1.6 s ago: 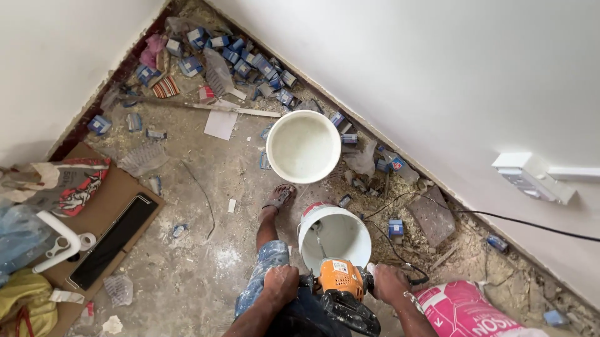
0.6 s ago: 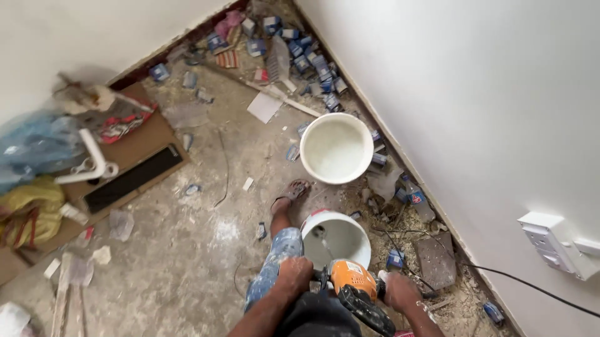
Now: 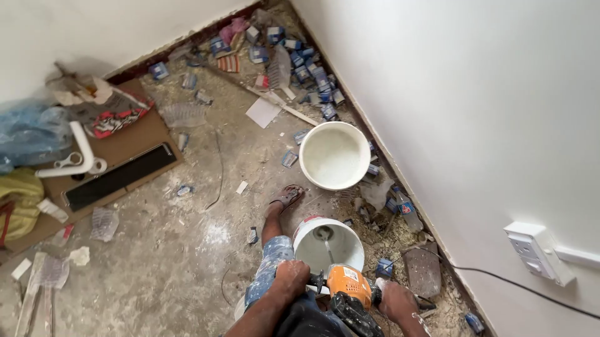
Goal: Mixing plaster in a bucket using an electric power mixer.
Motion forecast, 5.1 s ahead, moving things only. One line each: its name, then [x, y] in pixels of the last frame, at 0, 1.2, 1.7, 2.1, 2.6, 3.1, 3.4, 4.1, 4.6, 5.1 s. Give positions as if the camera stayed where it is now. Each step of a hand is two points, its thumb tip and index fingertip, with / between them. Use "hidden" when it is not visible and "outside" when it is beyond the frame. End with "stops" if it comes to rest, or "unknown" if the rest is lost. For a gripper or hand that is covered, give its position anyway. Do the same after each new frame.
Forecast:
orange and black electric power mixer: [348, 285] [347, 286] [346, 290] stops
left hand: [301, 283]/[301, 279] [302, 274]/[302, 273] [305, 271]/[304, 271] [308, 267]/[307, 267] stops
right hand: [384, 300]/[389, 297] [384, 307]/[390, 304] [380, 318]/[386, 314] [377, 328]/[384, 326] [375, 335]/[382, 332] [373, 332]/[382, 329] [374, 332]/[381, 330] [377, 332]/[383, 329] [376, 330]/[383, 327] [376, 324]/[382, 321]

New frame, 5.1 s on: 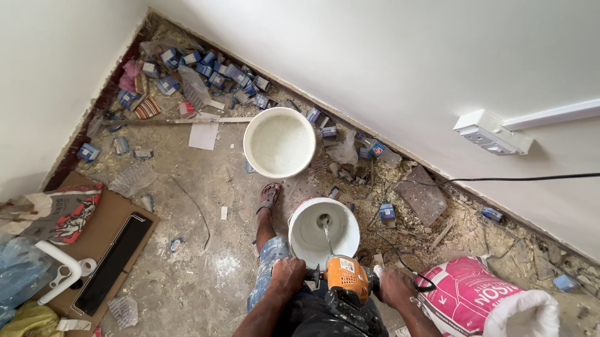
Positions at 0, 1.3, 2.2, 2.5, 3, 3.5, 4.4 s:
right hand: [386, 286]/[391, 280] [383, 284]/[389, 274] [385, 300]/[390, 292] [385, 304]/[386, 296] [382, 304]/[384, 298] [383, 303]/[385, 298] [379, 292]/[384, 287]

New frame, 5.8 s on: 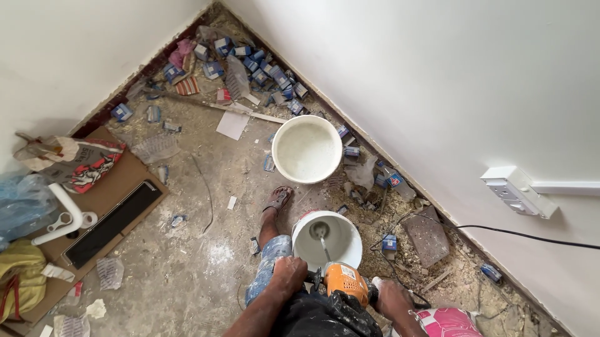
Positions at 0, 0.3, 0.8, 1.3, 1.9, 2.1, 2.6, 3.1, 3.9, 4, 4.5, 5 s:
orange and black electric power mixer: [345, 283] [345, 281] [345, 282] [348, 284] [346, 291] [345, 294] [341, 299] [341, 299] [340, 290] [341, 291] [341, 295] [335, 294]
right hand: [381, 296]/[388, 295] [382, 294]/[389, 291] [386, 297]/[390, 294] [380, 303]/[390, 302] [373, 314]/[385, 315] [378, 319]/[384, 317] [374, 331]/[377, 324] [374, 325]/[376, 323] [375, 314]/[378, 311] [375, 312]/[379, 310] [374, 315]/[379, 313] [371, 318]/[374, 315]

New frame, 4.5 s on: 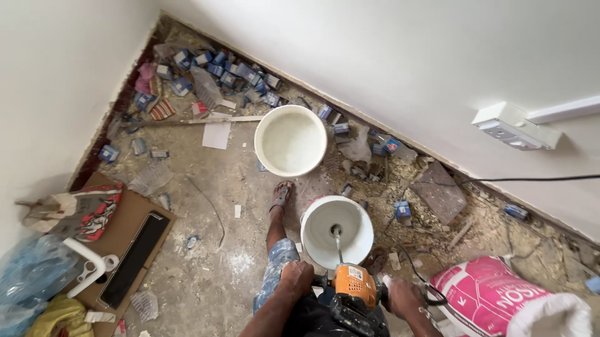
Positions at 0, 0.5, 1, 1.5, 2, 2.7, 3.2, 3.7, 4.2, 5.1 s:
orange and black electric power mixer: [355, 286] [350, 286] [349, 280] [349, 274] [348, 270] [346, 277] [351, 283] [349, 285] [347, 281] [350, 275]
left hand: [307, 279]/[306, 275] [305, 275]/[302, 275] [302, 279]/[299, 275] [303, 277]/[301, 272] [303, 277]/[301, 274] [301, 283]/[301, 282] [305, 294]/[305, 291] stops
right hand: [392, 296]/[397, 292] [391, 299]/[394, 294] [385, 288]/[390, 284] [390, 279]/[392, 274] [380, 278]/[386, 272] [379, 282]/[385, 275] [385, 286]/[383, 279] [379, 289]/[380, 283] [381, 284]/[385, 277] [390, 271]/[394, 261]

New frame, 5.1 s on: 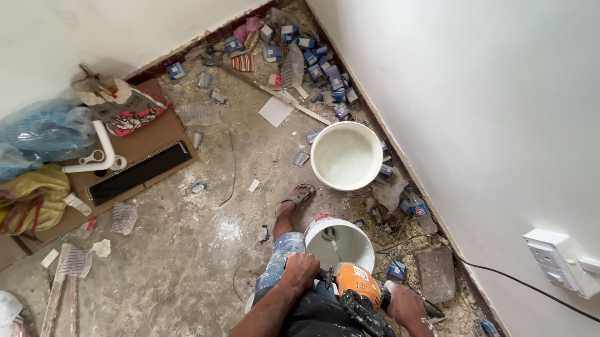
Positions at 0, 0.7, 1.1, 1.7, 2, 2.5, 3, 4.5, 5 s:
left hand: [310, 276]/[310, 271] [311, 273]/[311, 270] [313, 275]/[313, 268] [313, 263]/[312, 263] [313, 264]/[312, 263] [309, 266]/[309, 264] [312, 267]/[312, 263] [314, 264]/[313, 263] [313, 262]/[312, 259]
right hand: [392, 303]/[399, 297] [389, 304]/[401, 297] [391, 300]/[400, 296] [391, 300]/[398, 296] [390, 304]/[397, 299] [385, 305]/[396, 301] [391, 315]/[396, 313] [381, 319]/[390, 314] [377, 318]/[387, 322]

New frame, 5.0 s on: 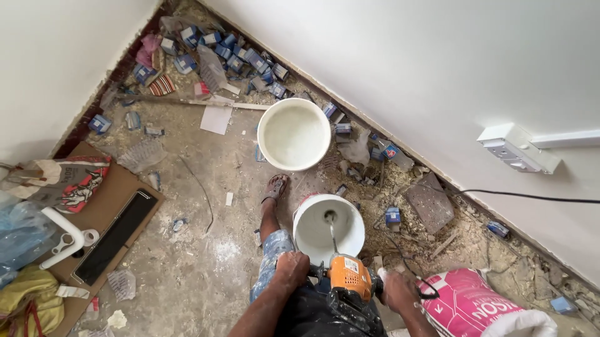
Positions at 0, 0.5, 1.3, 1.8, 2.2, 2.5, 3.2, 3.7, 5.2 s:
orange and black electric power mixer: [350, 277] [349, 281] [349, 282] [347, 284] [349, 282] [351, 285] [348, 293] [347, 293] [349, 277]
right hand: [382, 288]/[393, 286] [386, 293]/[392, 286] [386, 294]/[393, 292] [388, 292]/[391, 290] [390, 293]/[393, 287] [389, 301]/[393, 295] [385, 313]/[388, 312] [383, 312]/[386, 303] [387, 285]/[390, 285]

